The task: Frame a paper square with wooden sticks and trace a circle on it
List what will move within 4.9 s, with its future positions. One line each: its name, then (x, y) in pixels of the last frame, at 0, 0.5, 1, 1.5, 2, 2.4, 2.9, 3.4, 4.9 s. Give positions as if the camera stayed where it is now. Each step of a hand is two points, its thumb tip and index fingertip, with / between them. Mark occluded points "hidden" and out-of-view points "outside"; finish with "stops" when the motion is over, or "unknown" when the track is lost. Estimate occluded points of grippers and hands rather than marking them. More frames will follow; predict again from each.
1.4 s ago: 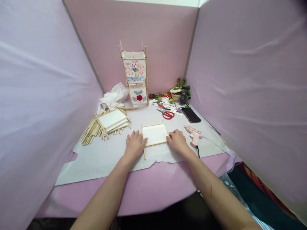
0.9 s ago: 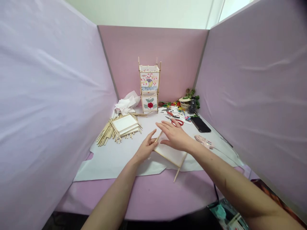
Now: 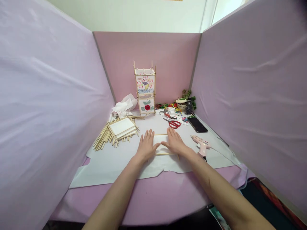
pink hot glue gun: (201, 144) (201, 144) (201, 144) (201, 144) (201, 143) (200, 143) (194, 146) (194, 147) hidden
left hand: (158, 143)/(155, 133) (162, 144)/(158, 136) (153, 140)/(150, 134) (153, 140)/(151, 134) (151, 139)/(149, 134) (155, 142)/(153, 139) (190, 152)/(188, 148) (192, 148)/(190, 147) unknown
right hand: (163, 142)/(168, 130) (161, 142)/(166, 132) (156, 147)/(155, 138) (160, 146)/(153, 140) (198, 143)/(203, 139) (199, 148)/(206, 146) (195, 153)/(202, 150) (196, 153)/(198, 153) (173, 178)/(170, 170)

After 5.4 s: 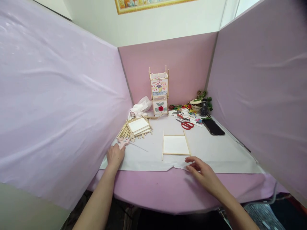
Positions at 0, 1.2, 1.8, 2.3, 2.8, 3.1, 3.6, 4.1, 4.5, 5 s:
white paper square framed with wooden sticks: (176, 145) (174, 133) (174, 133) (172, 133) (172, 134) (172, 133) (173, 132) (176, 130) (178, 138) (174, 141)
left hand: (124, 147)/(119, 146) (162, 136)/(155, 127) (164, 139)/(164, 138) (170, 144)/(170, 141) (168, 141)/(169, 140) (166, 140)/(166, 139) (164, 138)/(164, 138) (164, 138)/(162, 136) (170, 143)/(169, 140) (174, 150)/(172, 149)
right hand: (188, 166)/(186, 162) (187, 133)/(187, 127) (183, 144)/(181, 138) (180, 147)/(178, 141) (179, 144)/(179, 139) (181, 141)/(182, 138) (184, 137)/(186, 137) (187, 136)/(187, 136) (192, 138)/(190, 136) (187, 143)/(183, 142)

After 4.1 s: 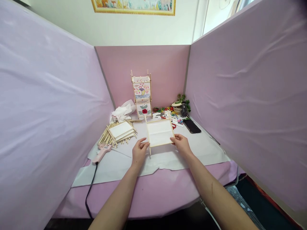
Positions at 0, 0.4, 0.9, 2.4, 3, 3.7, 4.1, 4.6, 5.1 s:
white paper square framed with wooden sticks: (160, 133) (162, 141) (159, 144) (161, 142) stops
left hand: (148, 142)/(147, 139) (154, 146)/(153, 143) (159, 153)/(157, 152) (160, 141)/(162, 137) (156, 139)/(157, 138) (154, 137)/(156, 137) (154, 136)/(156, 136) (152, 135)/(151, 135) (153, 136)/(152, 136)
right hand: (170, 138)/(170, 137) (175, 139)/(173, 137) (171, 144)/(167, 143) (164, 138)/(162, 137) (163, 137)/(159, 134) (163, 135)/(162, 135) (163, 133)/(162, 135) stops

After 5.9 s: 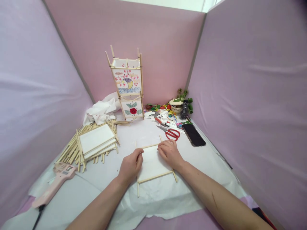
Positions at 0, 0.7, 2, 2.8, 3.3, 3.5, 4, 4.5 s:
left hand: (140, 155)/(143, 153) (150, 162)/(153, 156) (146, 157)/(146, 159) (151, 166)/(151, 158) (155, 174)/(150, 161) (153, 173)/(150, 160) (148, 171)/(142, 155) (149, 179)/(142, 163)
right hand: (160, 149)/(158, 152) (156, 156)/(152, 154) (160, 152)/(159, 153) (155, 166)/(152, 152) (159, 171)/(156, 150) (162, 169)/(158, 148) (161, 164)/(163, 149) (161, 169)/(164, 159)

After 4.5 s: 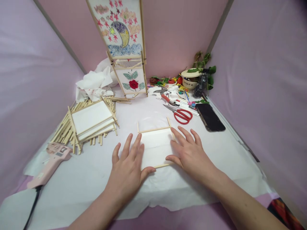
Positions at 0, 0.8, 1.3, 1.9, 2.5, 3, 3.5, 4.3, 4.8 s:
thin tape roll ring: hidden hidden hidden hidden (160, 119) (157, 150) (158, 148) stops
left hand: (151, 166)/(144, 148) (153, 172)/(154, 156) (158, 180)/(156, 152) (156, 178)/(155, 155) (151, 168)/(148, 148) (151, 166)/(146, 148) (152, 167)/(147, 148) (150, 165)/(150, 147) (152, 167)/(151, 147)
right hand: (166, 156)/(170, 144) (167, 160)/(174, 161) (183, 116)/(180, 116) (178, 89)/(180, 88) (170, 127)/(168, 128) (165, 160)/(165, 161) (168, 157)/(164, 157) (173, 150)/(167, 143) (172, 151)/(167, 141)

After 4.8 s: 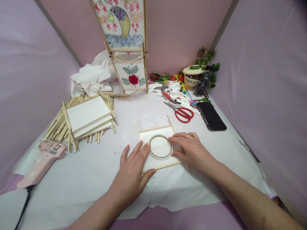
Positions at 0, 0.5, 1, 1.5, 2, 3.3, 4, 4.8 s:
left hand: (152, 167)/(152, 146) (151, 168)/(152, 148) (151, 167)/(152, 150) (150, 166)/(152, 153) (146, 165)/(149, 155) (148, 166)/(150, 148) stops

